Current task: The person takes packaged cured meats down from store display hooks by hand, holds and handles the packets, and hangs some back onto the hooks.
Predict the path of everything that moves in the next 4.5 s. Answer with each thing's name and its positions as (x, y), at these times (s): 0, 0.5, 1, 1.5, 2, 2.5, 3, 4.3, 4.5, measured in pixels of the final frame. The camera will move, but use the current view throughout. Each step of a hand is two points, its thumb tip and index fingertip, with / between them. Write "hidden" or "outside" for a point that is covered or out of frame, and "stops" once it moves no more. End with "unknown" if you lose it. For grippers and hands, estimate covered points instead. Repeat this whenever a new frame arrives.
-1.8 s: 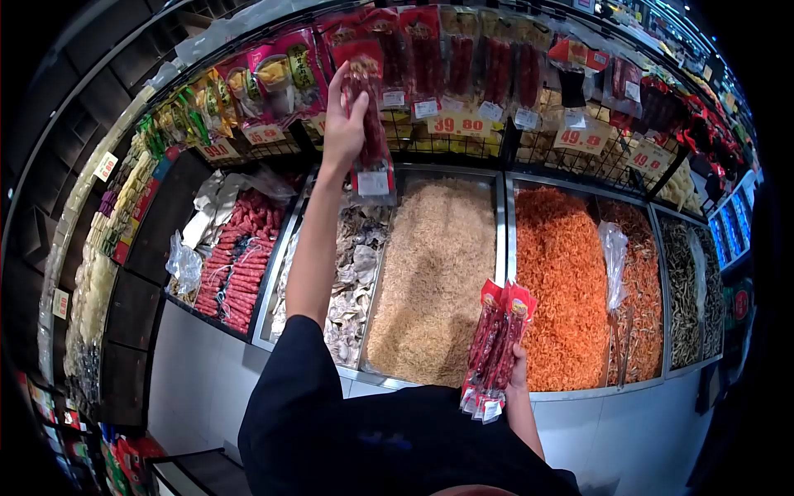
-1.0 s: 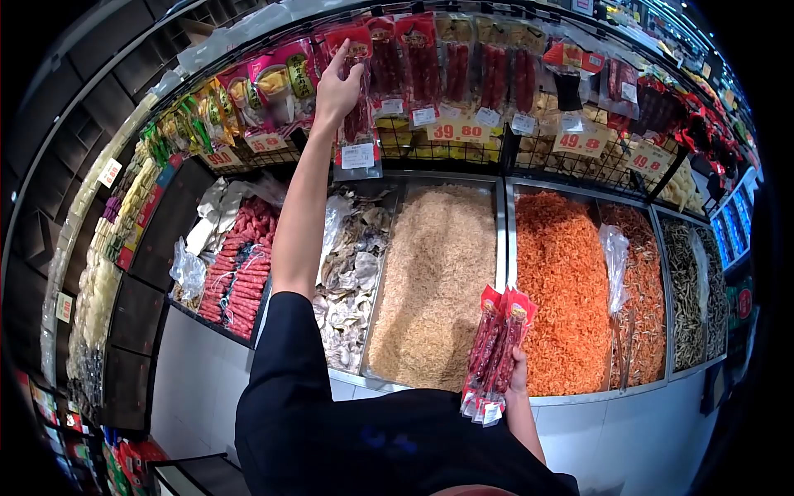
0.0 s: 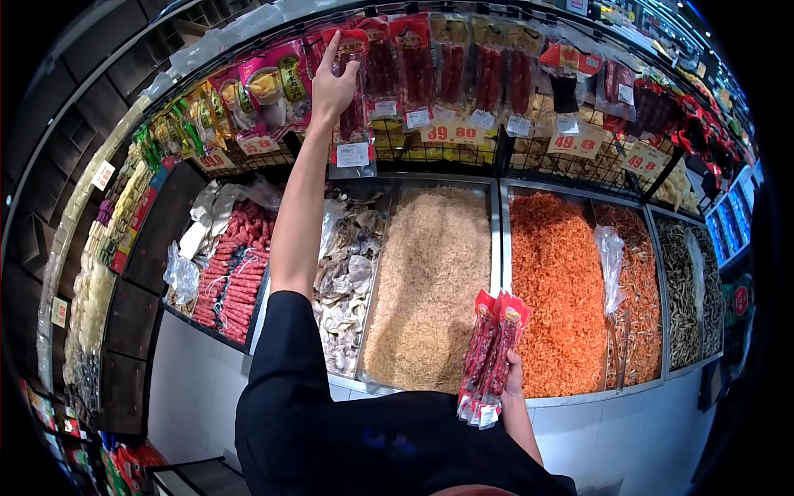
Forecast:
red-topped sausage packet: (350, 102) (345, 104) (368, 80) (378, 69) (378, 69) (378, 69) hidden hidden hidden
red-topped sausage packet: hidden hidden hidden hidden (451, 351) (379, 216) (348, 102) (376, 69) (376, 69)
bunch of red-topped sausage packets: (493, 358) (491, 359) (491, 357) (494, 355) (476, 357) (485, 359) stops
left hand: (354, 63)/(334, 32) (356, 66)/(338, 32) (374, 55)/(359, 30) (407, 134)/(397, 118) (459, 336)/(462, 327) (378, 189)/(360, 162) (351, 58)/(337, 38) (396, 132)/(382, 109) (451, 268)/(450, 268)
right hand: (510, 352)/(484, 336) (510, 352)/(485, 336) (509, 350)/(485, 337) (513, 349)/(487, 337) (478, 350)/(468, 341) (495, 350)/(474, 343) (499, 351)/(481, 340) (500, 348)/(481, 340) (493, 348)/(474, 341)

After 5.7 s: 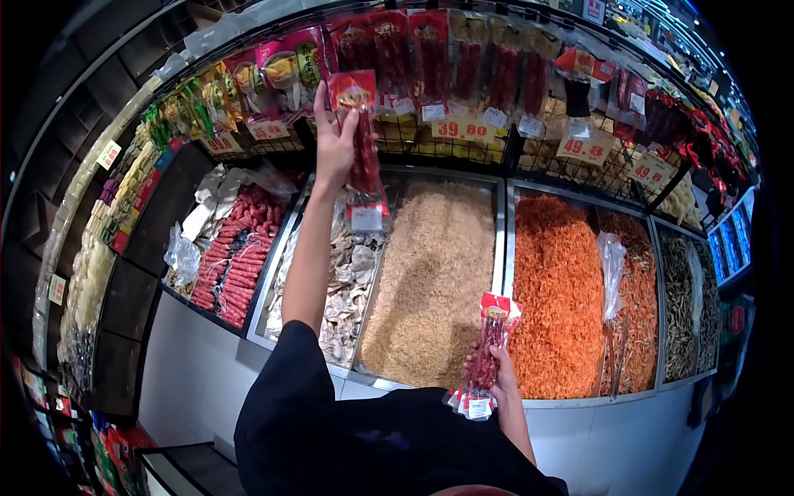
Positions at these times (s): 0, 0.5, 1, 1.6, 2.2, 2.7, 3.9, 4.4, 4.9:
red-topped sausage packet: (361, 149) (334, 94) (332, 94) (332, 97) (330, 96) (352, 75) (361, 66) stops
bunch of red-topped sausage packets: (488, 356) (488, 355) (488, 356) (486, 356) (485, 356) (485, 356) (469, 354) (467, 353) (478, 352)
left hand: (356, 116)/(327, 89) (329, 53)/(321, 39) (326, 57)/(318, 44) (326, 56)/(320, 41) (322, 58)/(318, 41) (354, 42)/(344, 31) (457, 333)/(464, 322) (461, 339)/(467, 328) (449, 318)/(452, 312)
right hand: (492, 349)/(485, 337) (490, 350)/(485, 337) (492, 350)/(482, 341) (491, 349)/(481, 339) (490, 349)/(482, 340) (491, 348)/(481, 339) (472, 348)/(464, 339) (471, 348)/(463, 341) (480, 347)/(474, 339)

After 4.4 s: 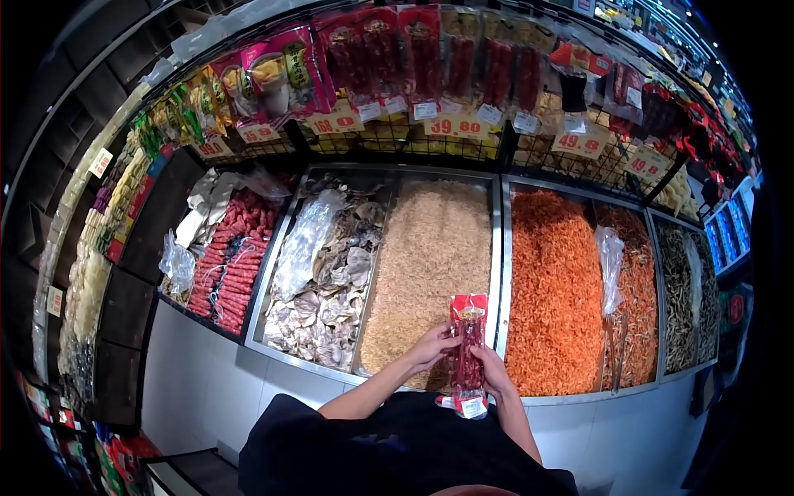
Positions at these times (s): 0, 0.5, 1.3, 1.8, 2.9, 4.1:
red-topped sausage packet: hidden (440, 341) (361, 91) (360, 95) (382, 62) (382, 62)
bunch of red-topped sausage packets: (468, 355) (478, 353) (484, 354) (482, 354) (477, 353) (492, 355)
left hand: (460, 341)/(466, 328) (448, 320)/(450, 313) (363, 46)/(349, 29) (364, 49)/(349, 31) (469, 326)/(469, 328) (338, 94)/(328, 71)
right hand: (471, 350)/(463, 342) (481, 348)/(474, 340) (489, 348)/(482, 338) (488, 348)/(480, 342) (482, 346)/(473, 347) (499, 350)/(496, 346)

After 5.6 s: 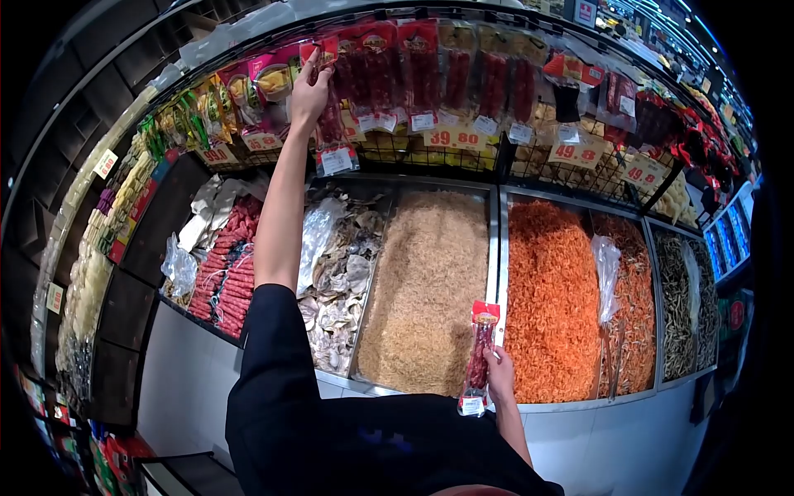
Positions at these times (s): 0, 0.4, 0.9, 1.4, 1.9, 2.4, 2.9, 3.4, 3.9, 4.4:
red-topped sausage packet: (328, 107) (349, 83) (349, 77) (349, 77) (349, 77) (349, 77) (349, 77) (349, 77) (349, 77) hidden
bunch of red-topped sausage packets: (479, 357) (479, 357) (471, 355) (416, 254) (359, 104) (362, 105) (381, 77) (381, 77) (381, 77) hidden
left hand: (328, 69)/(315, 49) (348, 71)/(335, 55) (457, 314)/(460, 292) (411, 226)/(413, 207) (355, 60)/(348, 43) (359, 62)/(353, 45) (369, 80)/(364, 55) (425, 353)/(431, 351) (445, 371)/(439, 373) (512, 408)/(495, 407)
right hand: (486, 352)/(483, 348) (486, 351)/(482, 348) (477, 352)/(474, 347) (474, 348)/(475, 333) (480, 357)/(472, 361) (479, 357)/(472, 359) (483, 360)/(475, 360) (467, 363)/(465, 366) (475, 383)/(468, 388) (515, 449)/(511, 448)

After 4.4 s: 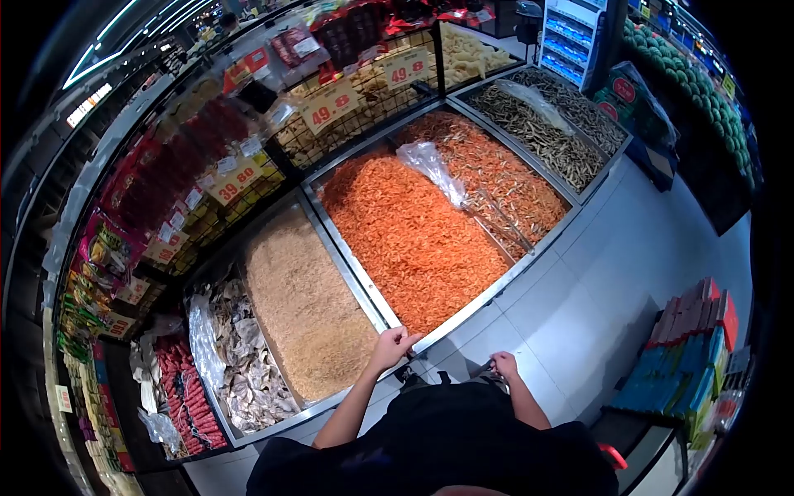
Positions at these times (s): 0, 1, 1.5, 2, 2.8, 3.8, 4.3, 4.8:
red-edged dark cured meat packet: (335, 40) (335, 40) (335, 40) (331, 37) (347, 37) (516, 194) (529, 186) (542, 197)
left hand: (418, 337)/(403, 348) (478, 190)/(478, 194) (348, 64)/(333, 60) (346, 53)/(312, 53) (346, 39)/(336, 41) (516, 202)/(511, 196) (365, 46)/(349, 39) (371, 31)/(354, 37)
right hand: (493, 357)/(489, 358) (563, 301)/(558, 303) (575, 277)/(571, 280) (570, 263)/(566, 267) (562, 255)/(557, 258) (521, 200)/(513, 200) (532, 190)/(528, 188) (544, 201)/(541, 199)

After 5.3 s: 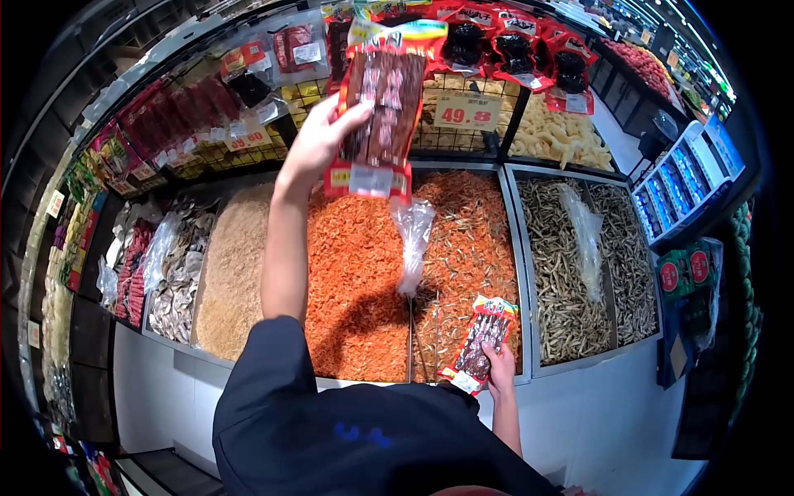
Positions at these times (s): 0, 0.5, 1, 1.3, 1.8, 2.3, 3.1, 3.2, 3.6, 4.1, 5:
red-edged dark cured meat packet: (481, 343) (439, 338) (443, 336) (450, 336) (465, 344) (470, 346) (461, 340) (463, 334) (454, 308) (446, 315) (468, 337)
red-edged dark cured meat packet: (381, 109) (442, 334) (445, 333) (452, 333) (469, 342) (472, 345) (463, 339) (464, 333) (455, 306) (447, 314) (470, 337)
red-edged dark cured meat packet: hidden (401, 43) (401, 43) (401, 43) (401, 43) (406, 36) (401, 181) (411, 232) (454, 304) (446, 311) (473, 336)
left hand: (367, 108)/(377, 100) (426, 348)/(430, 334) (425, 339)/(432, 329) (437, 339)/(441, 329) (411, 133)/(407, 116) (415, 54)/(389, 47) (391, 194)/(388, 170) (405, 245)/(400, 225) (429, 303)/(431, 287) (439, 318)/(437, 298) (364, 64)/(331, 39)
right hand: (485, 346)/(486, 340) (446, 329)/(448, 326) (449, 332)/(466, 317) (455, 329)/(478, 309) (472, 336)/(489, 319) (478, 340)/(496, 324) (467, 336)/(486, 317) (469, 331)/(490, 310) (461, 306)/(486, 282) (453, 310)/(481, 288) (474, 339)/(478, 323)

